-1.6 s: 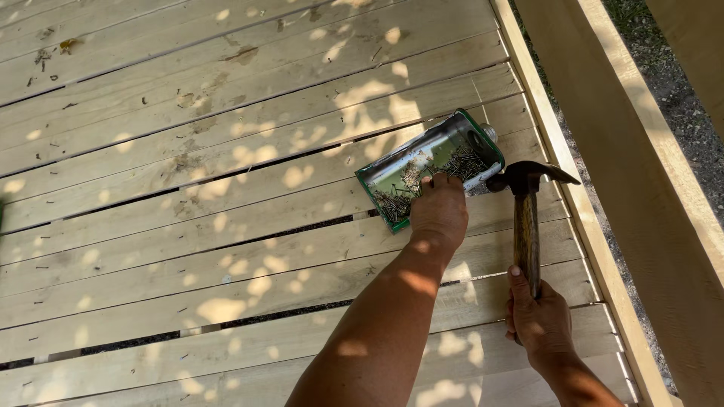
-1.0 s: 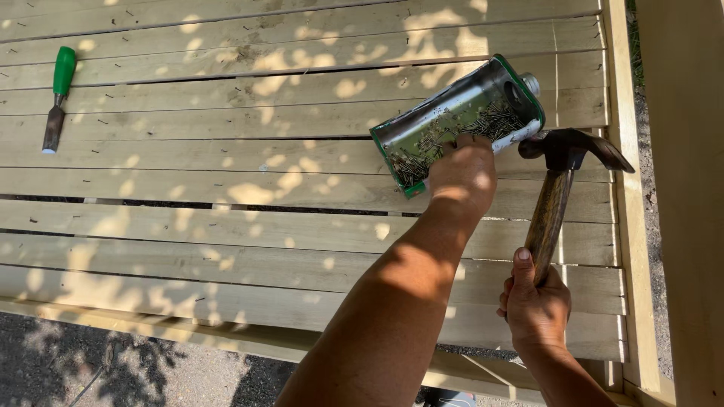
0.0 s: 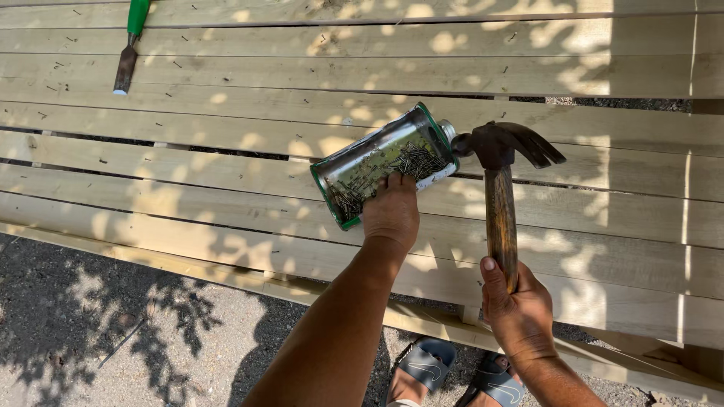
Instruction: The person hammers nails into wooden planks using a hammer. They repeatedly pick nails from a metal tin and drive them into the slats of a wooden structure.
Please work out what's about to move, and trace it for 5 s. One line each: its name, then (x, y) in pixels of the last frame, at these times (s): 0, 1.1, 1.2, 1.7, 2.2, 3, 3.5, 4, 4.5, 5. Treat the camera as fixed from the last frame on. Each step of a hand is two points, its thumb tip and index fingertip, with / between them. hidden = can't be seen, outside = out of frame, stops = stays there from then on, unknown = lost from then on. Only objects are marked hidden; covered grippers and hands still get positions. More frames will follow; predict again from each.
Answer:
claw hammer with wooden handle: (500, 206) (601, 248) (611, 249) (632, 249) (662, 246) (630, 250) (581, 181) (551, 118) (551, 74) outside
green-rimmed metal tin of nails: (385, 165) (356, 158) (356, 158) (356, 158) (356, 158) (356, 158) (352, 159) (344, 160) (349, 145) outside
long pale wooden slat: (294, 256) (332, 248) (332, 247) (347, 247) (360, 252) (326, 257) (203, 229) stops
left hand: (405, 204)/(405, 190) (519, 302)/(545, 269) (530, 302)/(567, 254) (548, 307)/(569, 256) (599, 336)/(575, 279) (572, 353)/(579, 297) (384, 189)/(369, 144) (365, 190)/(367, 163) (368, 179)/(389, 147) (520, 4)/outside
right hand: (482, 262)/(486, 289) (578, 313)/(572, 339) (588, 315)/(579, 336) (606, 314)/(599, 331) (630, 317)/(618, 336) (599, 320)/(594, 347) (554, 258)/(553, 286) (516, 194)/(519, 236) (523, 156)/(522, 204) outside

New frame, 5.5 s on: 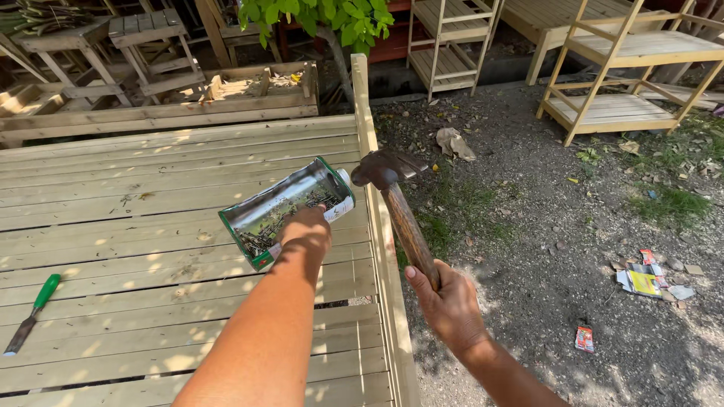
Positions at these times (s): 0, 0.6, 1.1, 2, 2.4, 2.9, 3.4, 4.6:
claw hammer with wooden handle: (404, 219) (458, 138) (439, 92) (376, 38) (349, 38) (323, 34) (297, 66) (287, 115)
green-rimmed metal tin of nails: (287, 213) (327, 147) (348, 114) (320, 67) (302, 67) (294, 69) (287, 101) (285, 144)
left hand: (320, 229)/(323, 210) (355, 153)/(352, 148) (372, 105)/(366, 112) (339, 65)/(332, 64) (319, 64)/(315, 68) (307, 64)/(298, 65) (296, 93)/(286, 96) (295, 139)/(284, 142)
right hand: (408, 268)/(414, 283) (468, 172)/(480, 195) (460, 117)/(464, 130) (395, 49)/(400, 60) (368, 44)/(371, 54) (339, 37)/(342, 48) (315, 67)/(323, 74) (301, 113)/(312, 116)

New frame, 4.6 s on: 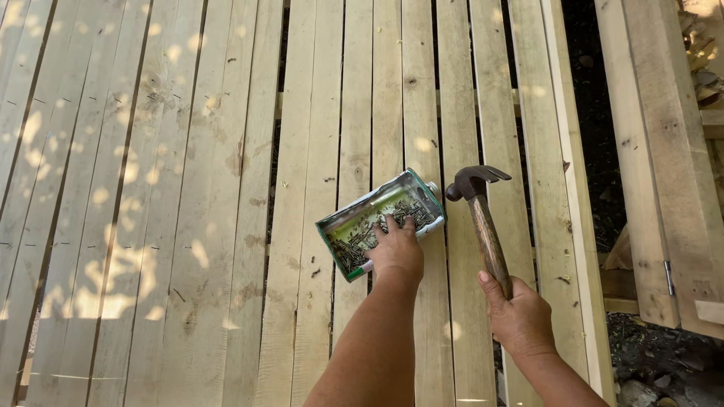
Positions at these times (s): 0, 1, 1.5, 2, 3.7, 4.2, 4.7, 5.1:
claw hammer with wooden handle: (484, 226) (474, 234) (476, 240) (482, 242) (369, 258) (362, 248) (338, 241) (319, 236)
green-rimmed metal tin of nails: (381, 224) (391, 211) (382, 210) (383, 210) (352, 128) stops
small steel nail: hidden hidden hidden hidden hidden hidden (272, 170) (207, 233)
left hand: (405, 250)/(407, 217) (411, 237)/(418, 227) (397, 240)/(400, 232) (387, 244)/(398, 230) (336, 146)/(341, 140) (320, 145)/(328, 134) (271, 168)/(274, 168) (207, 232)/(209, 231)
right hand: (478, 272)/(490, 304) (469, 279)/(483, 294) (466, 281)/(481, 295) (468, 282)/(482, 301) (362, 277)/(377, 275) (344, 270)/(358, 269) unknown

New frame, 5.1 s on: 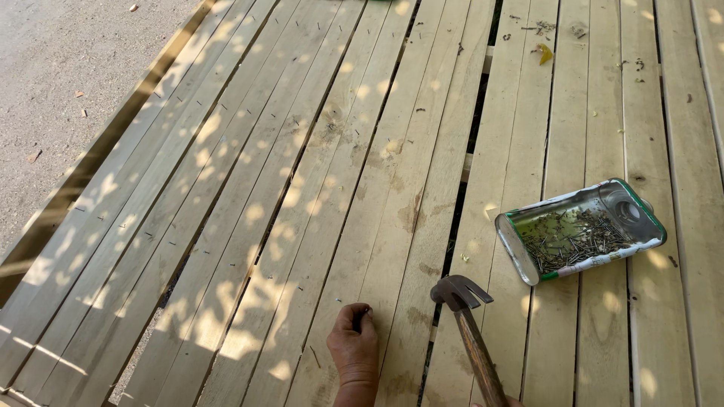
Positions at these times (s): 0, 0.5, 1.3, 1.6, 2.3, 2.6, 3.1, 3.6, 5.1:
claw hammer with wooden handle: (474, 343) (458, 348) (462, 344) (460, 341) (459, 337) (460, 337) (472, 330) (463, 344) (449, 341)
small steel nail: (369, 311) (371, 308) (382, 299) (382, 300) (379, 298) (381, 299) (385, 301) (385, 300) (380, 309)
left hand: (370, 310)/(370, 308) (369, 308)/(369, 306) (381, 304)/(381, 300) (381, 303)/(382, 301) (379, 301)/(380, 299) (380, 303)/(382, 300) (384, 302)/(386, 302) (385, 302)/(385, 301) (383, 318)/(381, 315)
right hand: (473, 391)/(482, 384) (460, 401)/(469, 391) (470, 403)/(481, 394) (470, 400)/(482, 392) (460, 381)/(482, 378) (461, 382)/(483, 379) (473, 379)/(492, 384) (465, 388)/(482, 381) (455, 388)/(474, 385)

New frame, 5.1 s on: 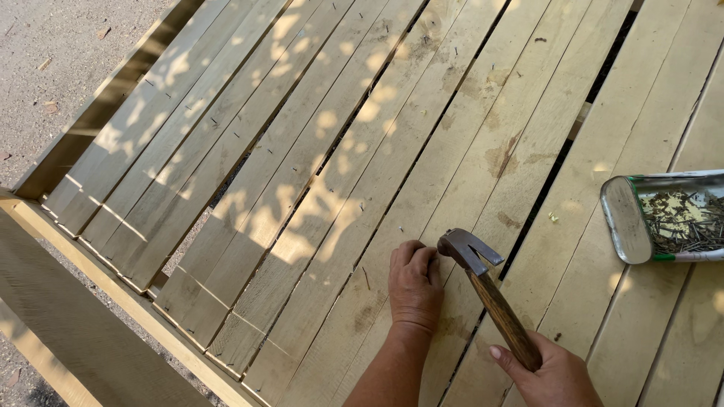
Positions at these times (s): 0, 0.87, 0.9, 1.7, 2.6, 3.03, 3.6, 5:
claw hammer with wooden handle: (494, 302) (492, 291) (494, 288) (500, 290) (498, 291) (501, 286) (500, 292) (591, 293)
left hand: (435, 262)/(434, 259) (433, 273)/(433, 270) (433, 273)/(433, 270) (432, 292)/(436, 262) (435, 308)/(438, 270) (437, 309)/(439, 270) (436, 311)/(436, 270) (485, 275)/(497, 235)
right hand: (493, 347)/(511, 349) (494, 337)/(512, 339) (495, 336)/(514, 339) (505, 346)/(532, 361) (502, 340)/(529, 354) (507, 338)/(536, 351) (505, 343)/(532, 355) (572, 344)/(594, 372)

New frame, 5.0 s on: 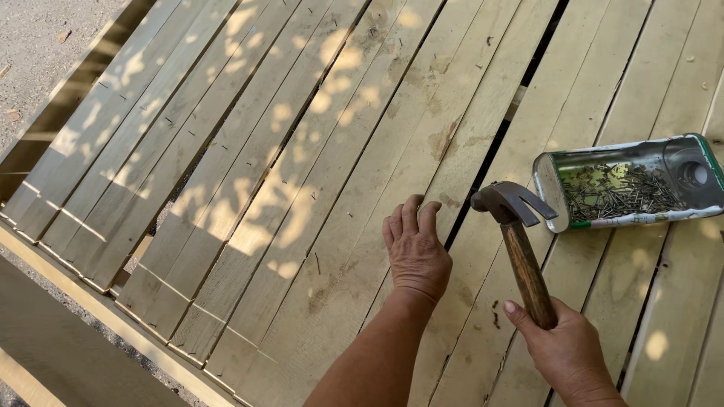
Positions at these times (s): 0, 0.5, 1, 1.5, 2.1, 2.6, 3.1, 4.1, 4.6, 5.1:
claw hammer with wooden handle: (524, 258) (682, 291) (685, 311) (693, 319) (670, 300) (591, 297) (501, 287) (483, 300) (475, 295) (467, 289)
small steel nail: hidden hidden hidden hidden hidden (450, 244) (411, 250) (419, 247) (416, 246) (413, 245)
left hand: (429, 247)/(438, 210) (593, 208)/(620, 199) (593, 204)/(606, 201) (610, 206)/(620, 206) (607, 207)/(619, 196) (451, 241)/(454, 240) (407, 249)/(407, 246) (419, 249)/(417, 247) (418, 246)/(415, 247) (413, 249)/(410, 248)
right hand: (507, 305)/(528, 328) (622, 329)/(633, 364) (636, 353)/(653, 394) (641, 359)/(653, 394) (618, 345)/(633, 380) (554, 341)/(569, 376) (483, 332)/(501, 340) (477, 345)/(493, 354) (467, 337)/(488, 347) (465, 334)/(485, 343)

